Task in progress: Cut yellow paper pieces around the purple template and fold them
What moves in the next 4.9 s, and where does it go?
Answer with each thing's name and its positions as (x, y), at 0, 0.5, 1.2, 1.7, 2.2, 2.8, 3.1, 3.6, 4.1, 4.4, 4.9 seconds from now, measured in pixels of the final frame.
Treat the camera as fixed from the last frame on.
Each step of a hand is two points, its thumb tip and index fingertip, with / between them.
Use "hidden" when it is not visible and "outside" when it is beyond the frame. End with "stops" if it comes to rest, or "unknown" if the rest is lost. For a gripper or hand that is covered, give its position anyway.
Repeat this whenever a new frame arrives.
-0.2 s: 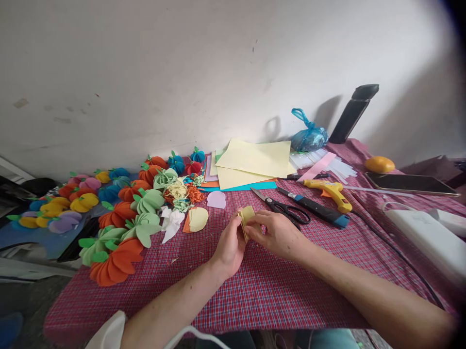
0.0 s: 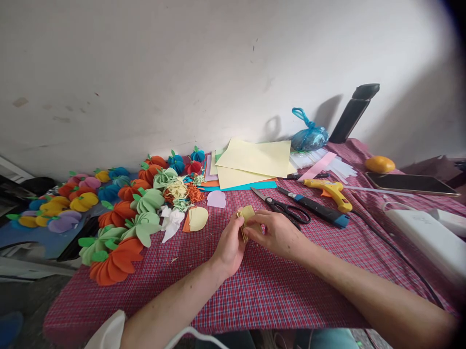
left hand: (243, 217)/(251, 213) (238, 215)/(243, 205) (237, 215)/(242, 205) (236, 215)/(241, 205) (236, 215)/(242, 205) (238, 216)/(242, 205) (238, 215)/(244, 206) (238, 215)/(243, 206) (240, 216)/(245, 207) (240, 216)/(243, 206) (240, 215)/(243, 204)
right hand: (248, 230)/(251, 232) (254, 224)/(251, 230) (252, 222)/(256, 229) (252, 223)/(258, 228) (252, 223)/(251, 217) (254, 221)/(252, 225) (255, 220)/(253, 221) (256, 218)/(250, 214) (246, 231)/(246, 224) (247, 231)/(246, 224) (255, 220)/(257, 230)

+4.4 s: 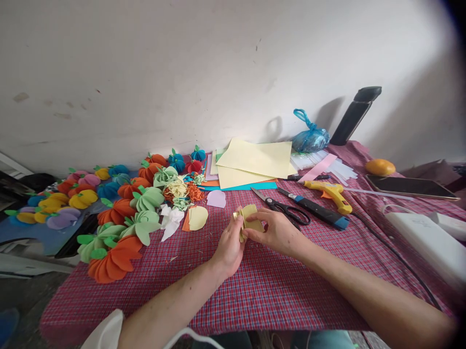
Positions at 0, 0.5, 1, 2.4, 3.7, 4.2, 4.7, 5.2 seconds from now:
left hand: (240, 216)/(244, 205) (240, 215)/(243, 204) (243, 217)/(248, 209) (241, 217)/(246, 206) (231, 211)/(237, 201) (232, 215)/(238, 209) (233, 214)/(237, 213) (234, 210)/(245, 217)
right hand: (247, 231)/(246, 224) (255, 220)/(257, 230) (255, 221)/(249, 215) (254, 220)/(259, 227) (255, 216)/(256, 223) (256, 215)/(258, 222) (257, 216)/(254, 213) (243, 237)/(241, 229)

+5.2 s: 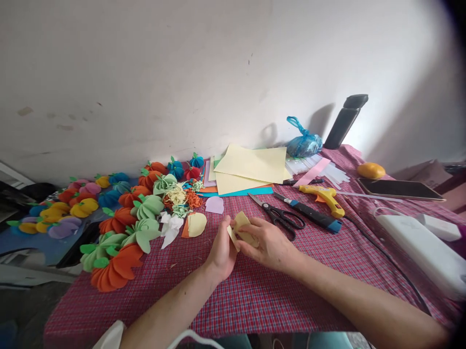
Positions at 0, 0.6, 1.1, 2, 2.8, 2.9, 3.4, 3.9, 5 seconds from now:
stack of yellow paper cutouts: (240, 229) (247, 224) (250, 218) (232, 231) (238, 236) (238, 236) (238, 236) (234, 236) (239, 251)
left hand: (231, 217)/(242, 223) (237, 222)/(241, 222) (240, 225)/(240, 218) (236, 219)/(240, 214) (237, 220)/(249, 225) (237, 219)/(250, 224) (245, 228)/(250, 235) (238, 221)/(246, 230) (241, 266)/(247, 241)
right hand: (240, 243)/(238, 235) (249, 223)/(255, 233) (250, 215)/(255, 222) (238, 246)/(234, 229) (248, 225)/(246, 221) (245, 233)/(244, 228) (249, 224)/(246, 222) (246, 228)/(239, 222) (246, 260)/(240, 261)

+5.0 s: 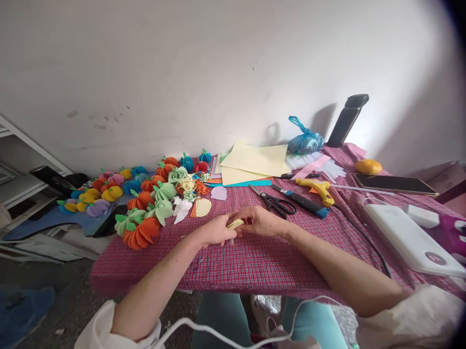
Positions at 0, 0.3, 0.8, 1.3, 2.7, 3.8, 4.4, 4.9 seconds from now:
stack of yellow paper cutouts: (235, 224) (236, 216) (249, 195) (245, 199) (246, 221) stops
single rounded yellow paper piece: (203, 207) (203, 207) (203, 207) (203, 207) (204, 206) (207, 208) (208, 222) (208, 222)
left hand: (236, 235)/(243, 219) (235, 221)/(236, 223) (261, 239)/(261, 219) (224, 226)/(219, 214) (205, 209)/(199, 208) (203, 213)/(199, 209) (193, 209)/(195, 203) (202, 216)/(202, 208)
right hand: (240, 229)/(235, 230) (242, 218)/(243, 218) (255, 193)/(258, 198) (251, 199)/(253, 203) (252, 222)/(240, 207) (252, 221)/(240, 206) (252, 221)/(240, 211) (252, 221)/(241, 213)

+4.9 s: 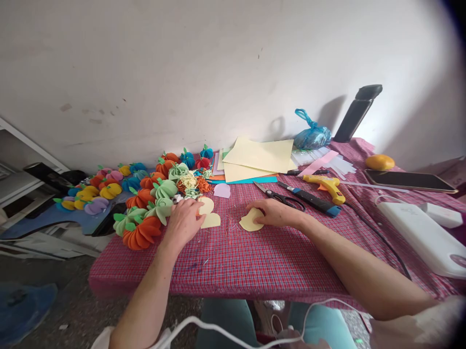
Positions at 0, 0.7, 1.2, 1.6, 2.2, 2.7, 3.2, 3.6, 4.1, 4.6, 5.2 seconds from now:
stack of yellow paper cutouts: (252, 220) (252, 220) (252, 220) (252, 220) (252, 219) (250, 206) (251, 199) (251, 193) (249, 201) (245, 205) (247, 205)
single rounded yellow paper piece: (212, 221) (215, 220) (207, 205) (207, 206) (207, 200) (204, 203) stops
left hand: (205, 215)/(205, 206) (210, 225)/(218, 214) (203, 201)/(203, 204) (206, 198)/(205, 194) (209, 208)/(212, 202) (238, 207)/(248, 194) (240, 200)/(240, 190) (239, 198)/(242, 197) (223, 241)/(223, 217) (245, 203)/(240, 194) (241, 201)/(243, 194)
right hand: (259, 220)/(247, 212) (259, 220)/(247, 213) (259, 220)/(247, 213) (259, 221)/(247, 213) (257, 219)/(245, 200) (255, 212)/(247, 199) (256, 202)/(255, 199) (260, 196)/(257, 195) (257, 201)/(255, 201) (255, 208)/(249, 206) (254, 212)/(249, 204)

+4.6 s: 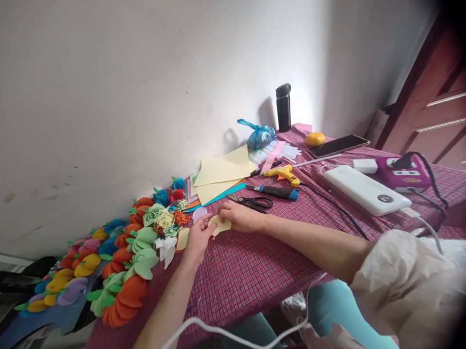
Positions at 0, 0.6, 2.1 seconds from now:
left hand: (218, 222)/(214, 215) (216, 221)/(217, 213) (195, 219)/(198, 213)
right hand: (229, 224)/(223, 224) (231, 227)/(225, 221) (228, 227)/(232, 228)

